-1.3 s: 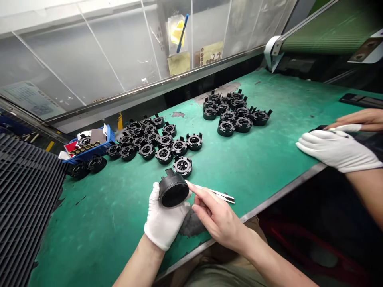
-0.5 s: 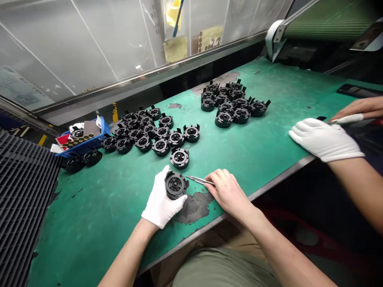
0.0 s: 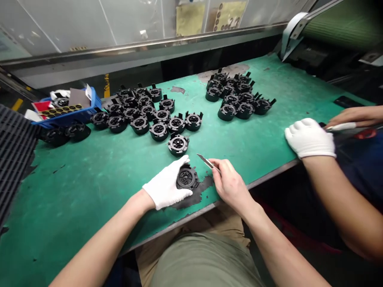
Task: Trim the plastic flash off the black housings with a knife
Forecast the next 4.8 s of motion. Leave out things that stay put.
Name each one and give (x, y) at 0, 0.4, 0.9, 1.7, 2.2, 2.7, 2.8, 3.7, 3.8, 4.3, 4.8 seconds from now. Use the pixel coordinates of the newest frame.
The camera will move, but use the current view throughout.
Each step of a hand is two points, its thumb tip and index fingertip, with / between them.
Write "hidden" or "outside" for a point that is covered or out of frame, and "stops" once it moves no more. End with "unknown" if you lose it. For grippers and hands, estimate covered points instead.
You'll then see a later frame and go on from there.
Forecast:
round black plastic housing: (187, 177) (180, 179) (176, 176) (175, 179) (167, 183) stops
slim metal trimming knife: (211, 165) (216, 174) (207, 172) (200, 194) (192, 181) (190, 180) (195, 183) (183, 181) (183, 181) (184, 180) (187, 178)
left hand: (188, 193)/(185, 159) (188, 192)/(180, 158) (184, 194)/(176, 158) (175, 191)/(177, 159) (171, 209)/(169, 163) (169, 194)/(170, 166) (168, 189)/(169, 165) (173, 204)/(173, 166) stops
right hand: (214, 170)/(209, 162) (216, 178)/(212, 169) (205, 174)/(201, 171) (200, 198)/(195, 189) (195, 187)/(189, 179) (192, 185)/(190, 181) (193, 185)/(190, 183) (186, 185)/(184, 182) (186, 186)/(183, 182) (185, 184)/(184, 180) (190, 182)/(188, 177)

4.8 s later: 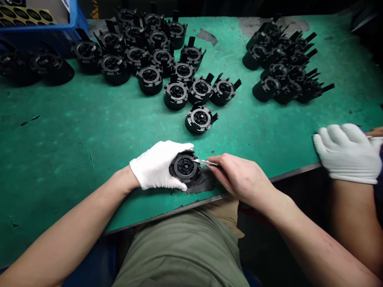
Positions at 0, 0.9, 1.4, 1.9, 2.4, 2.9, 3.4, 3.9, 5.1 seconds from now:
slim metal trimming knife: (208, 163) (207, 162) (205, 160) (206, 160) (205, 158) (206, 158) (206, 159) (205, 159) (217, 185)
left hand: (188, 191)/(194, 148) (186, 189)/(194, 148) (187, 189)/(195, 149) (186, 186)/(194, 150) (187, 186)/(195, 151) (186, 186)/(195, 150) (185, 184)/(195, 149) (185, 183)/(195, 149) (195, 196)/(197, 151)
right hand: (212, 169)/(210, 163) (213, 165)/(205, 158) (213, 159)/(203, 155) (214, 158)/(203, 155) (216, 154)/(203, 153) (216, 156)/(204, 154) (217, 157)/(204, 154) (217, 153)/(203, 153) (218, 193)/(214, 173)

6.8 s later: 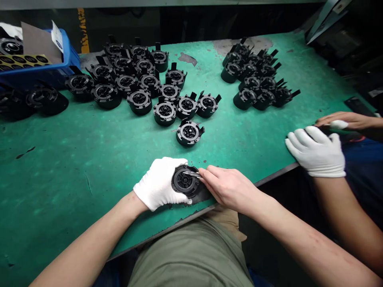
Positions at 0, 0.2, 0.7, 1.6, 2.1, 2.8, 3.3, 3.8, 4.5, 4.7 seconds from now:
left hand: (192, 201)/(187, 171) (193, 202)/(188, 171) (190, 200)/(187, 159) stops

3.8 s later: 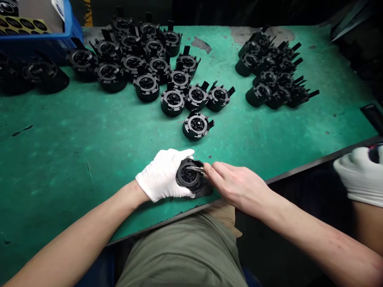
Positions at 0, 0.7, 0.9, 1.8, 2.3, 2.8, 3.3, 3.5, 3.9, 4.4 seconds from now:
round black plastic housing: (190, 175) (190, 175) (190, 176) (184, 182) (185, 182) (184, 182) (185, 181) (183, 168) (183, 175) (183, 170)
slim metal trimming knife: (202, 170) (204, 170) (203, 171) (211, 172) (204, 178) (203, 178) (212, 177) (209, 197) (211, 184) (199, 175)
left hand: (197, 193)/(193, 152) (194, 193)/(192, 152) (194, 193)/(192, 153) (184, 182)/(185, 147) (190, 208)/(198, 165) (189, 203)/(198, 166) (191, 197)/(198, 166) (195, 186)/(189, 151) (189, 204)/(188, 158) (191, 190)/(186, 158)
right hand: (214, 174)/(206, 167) (209, 176)/(207, 168) (208, 177)/(206, 171) (216, 178)/(210, 170) (210, 181)/(205, 174) (210, 180)/(206, 175) (218, 183)/(209, 176) (214, 201)/(203, 192) (214, 188)/(204, 177) (204, 179)/(202, 174)

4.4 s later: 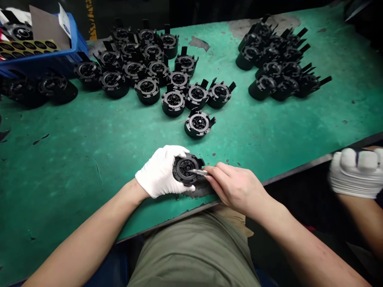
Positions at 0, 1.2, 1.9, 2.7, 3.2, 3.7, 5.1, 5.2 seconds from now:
slim metal trimming knife: (203, 173) (203, 180) (202, 172) (208, 165) (206, 164) (208, 162) (213, 167) (217, 168)
left hand: (196, 189)/(189, 156) (195, 187)/(190, 157) (196, 188)/(190, 151) (198, 182)/(188, 146) (196, 184)/(186, 144) (192, 179)/(189, 147) (194, 183)/(191, 157) (195, 184)/(189, 158)
right hand: (208, 177)/(206, 172) (208, 183)/(206, 179) (205, 176)/(206, 173) (211, 170)/(209, 163) (208, 169)/(207, 161) (213, 166)/(213, 163) (219, 173)/(212, 166) (223, 174)/(214, 162)

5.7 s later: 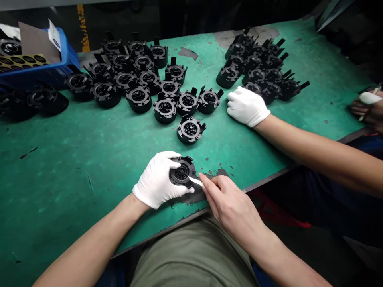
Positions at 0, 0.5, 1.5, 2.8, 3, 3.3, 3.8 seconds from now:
left hand: (192, 187)/(184, 169) (193, 186)/(184, 169) (192, 185)/(183, 168) (190, 186)/(189, 165) (191, 186)/(190, 165) (190, 186)/(189, 165) (188, 187)/(190, 161)
right hand: (206, 188)/(201, 174) (206, 190)/(200, 176) (207, 189)/(201, 178) (204, 183)/(202, 175) (209, 183)/(203, 176) (214, 183)/(205, 179) (218, 181)/(204, 177)

